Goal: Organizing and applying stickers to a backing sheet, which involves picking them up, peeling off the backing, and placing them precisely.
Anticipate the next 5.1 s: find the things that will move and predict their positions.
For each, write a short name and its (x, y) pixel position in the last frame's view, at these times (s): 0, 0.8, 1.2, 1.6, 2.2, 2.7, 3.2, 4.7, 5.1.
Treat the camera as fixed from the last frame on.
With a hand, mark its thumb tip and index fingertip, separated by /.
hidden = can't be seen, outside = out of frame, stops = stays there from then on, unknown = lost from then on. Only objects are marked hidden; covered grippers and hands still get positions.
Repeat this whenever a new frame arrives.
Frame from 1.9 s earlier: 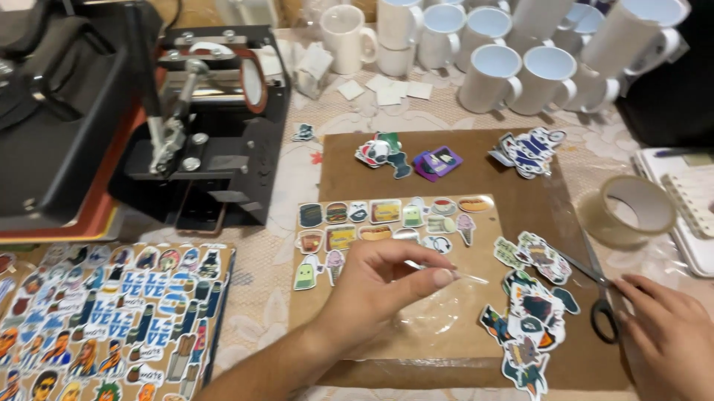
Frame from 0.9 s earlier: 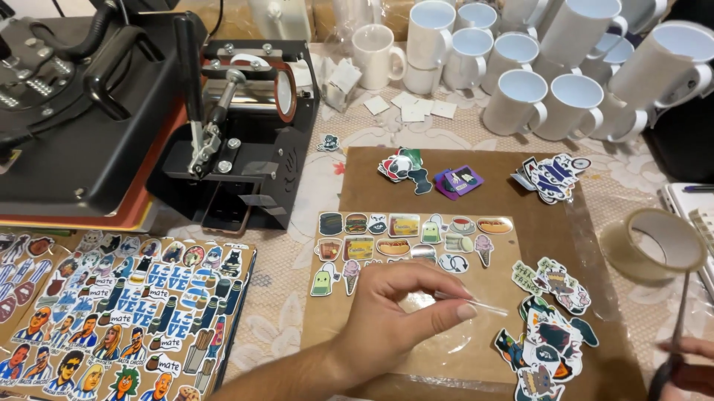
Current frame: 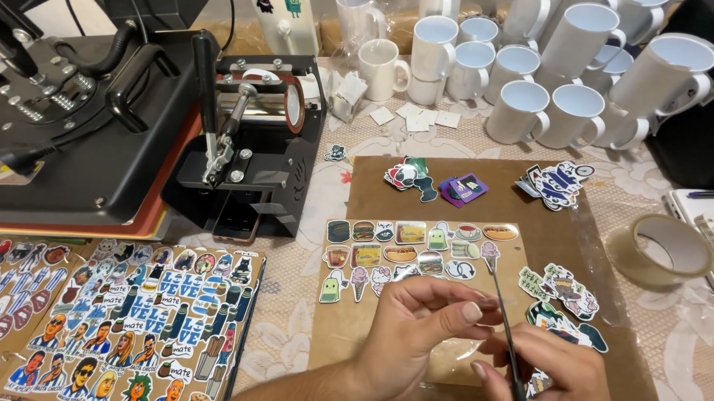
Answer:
black-handled scissors: (508, 332) (492, 313) (512, 322) (621, 311) stops
strip of clear tape: (489, 309) (483, 272) (493, 285) hidden hidden hidden hidden hidden hidden
ninja character sticker: (520, 353) (520, 353) (520, 353) (520, 353) (515, 342) (519, 267) (547, 249) (546, 243) (546, 243)
small gray and brown cartoon sticker: (545, 386) (545, 386) (545, 386) (545, 386) (545, 386) (545, 386) (545, 386) (520, 339) (499, 347)
teal pointed character sticker: outside outside outside outside outside outside outside outside (526, 363)
left hand: (479, 309)/(484, 303) (473, 291)/(479, 279) (480, 301)/(479, 284) (410, 312)/(397, 271) (389, 298)/(375, 261) (400, 309)/(384, 269) (399, 307)/(383, 269) (408, 385)/(430, 300) (408, 384)/(429, 300)
right hand: (473, 357)/(483, 356) (516, 319)/(511, 304) (522, 341)/(523, 310) (626, 340)/(638, 298) (519, 326)/(515, 325) (532, 267)/(535, 260) (551, 257)/(545, 261) (522, 361)/(503, 336) (547, 365)/(548, 343)

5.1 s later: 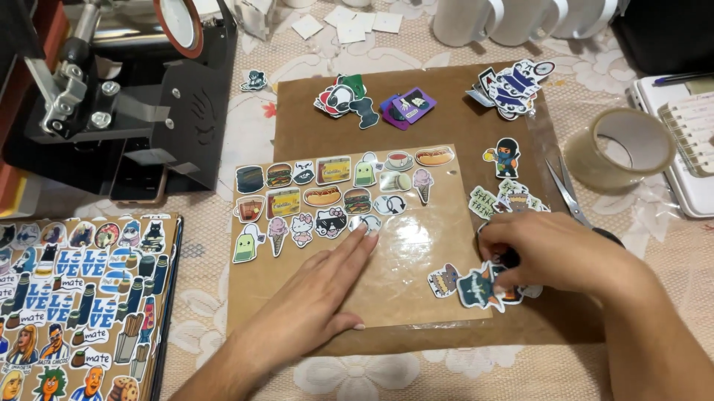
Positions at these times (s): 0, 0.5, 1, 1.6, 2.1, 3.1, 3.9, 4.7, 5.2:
teal pointed character sticker: (479, 287) (433, 283) stops
white face sticker with dark lips: hidden hidden (448, 258) (394, 350) (398, 353) (449, 191) (440, 191) stops
left hand: (359, 326)/(371, 238) (359, 329)/(372, 238) (385, 316)/(376, 267) (385, 355)/(355, 386) outside/(374, 394) (385, 289)/(357, 229) (385, 289)/(366, 224) (385, 300)/(370, 227) (384, 300)/(373, 230)
right hand: (500, 286)/(501, 263) (504, 289)/(492, 268) (468, 247)/(465, 245) (435, 343)/(427, 331) (430, 349)/(421, 339) (467, 191)/(476, 159) (454, 190)/(465, 167) (451, 187)/(457, 174) (468, 206)/(451, 190)

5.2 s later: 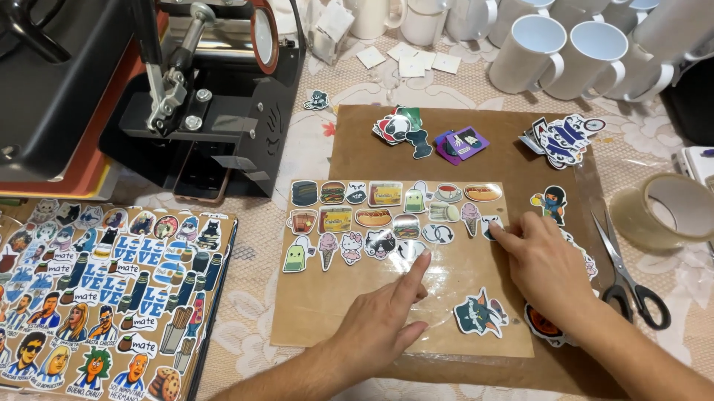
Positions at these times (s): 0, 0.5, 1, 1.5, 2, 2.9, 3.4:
black-handled scissors: (620, 273) (620, 273) (647, 284) (526, 378) (520, 368) (537, 356) (520, 344)
strip of clear tape: hidden hidden (432, 287) (481, 327) (486, 329) (477, 315) (462, 290)
left hand: (423, 326)/(424, 256) (424, 299)/(430, 273) (431, 293)/(435, 273) (464, 332)/(484, 309) (469, 335)/(491, 313) (461, 315)/(479, 307) (458, 294)/(456, 272)
right hand: (511, 244)/(495, 226) (621, 276)/(632, 248) (629, 307)/(645, 267) (504, 389)/(491, 389) (512, 388)/(486, 381) (498, 354)/(498, 346) (533, 359)/(506, 318)

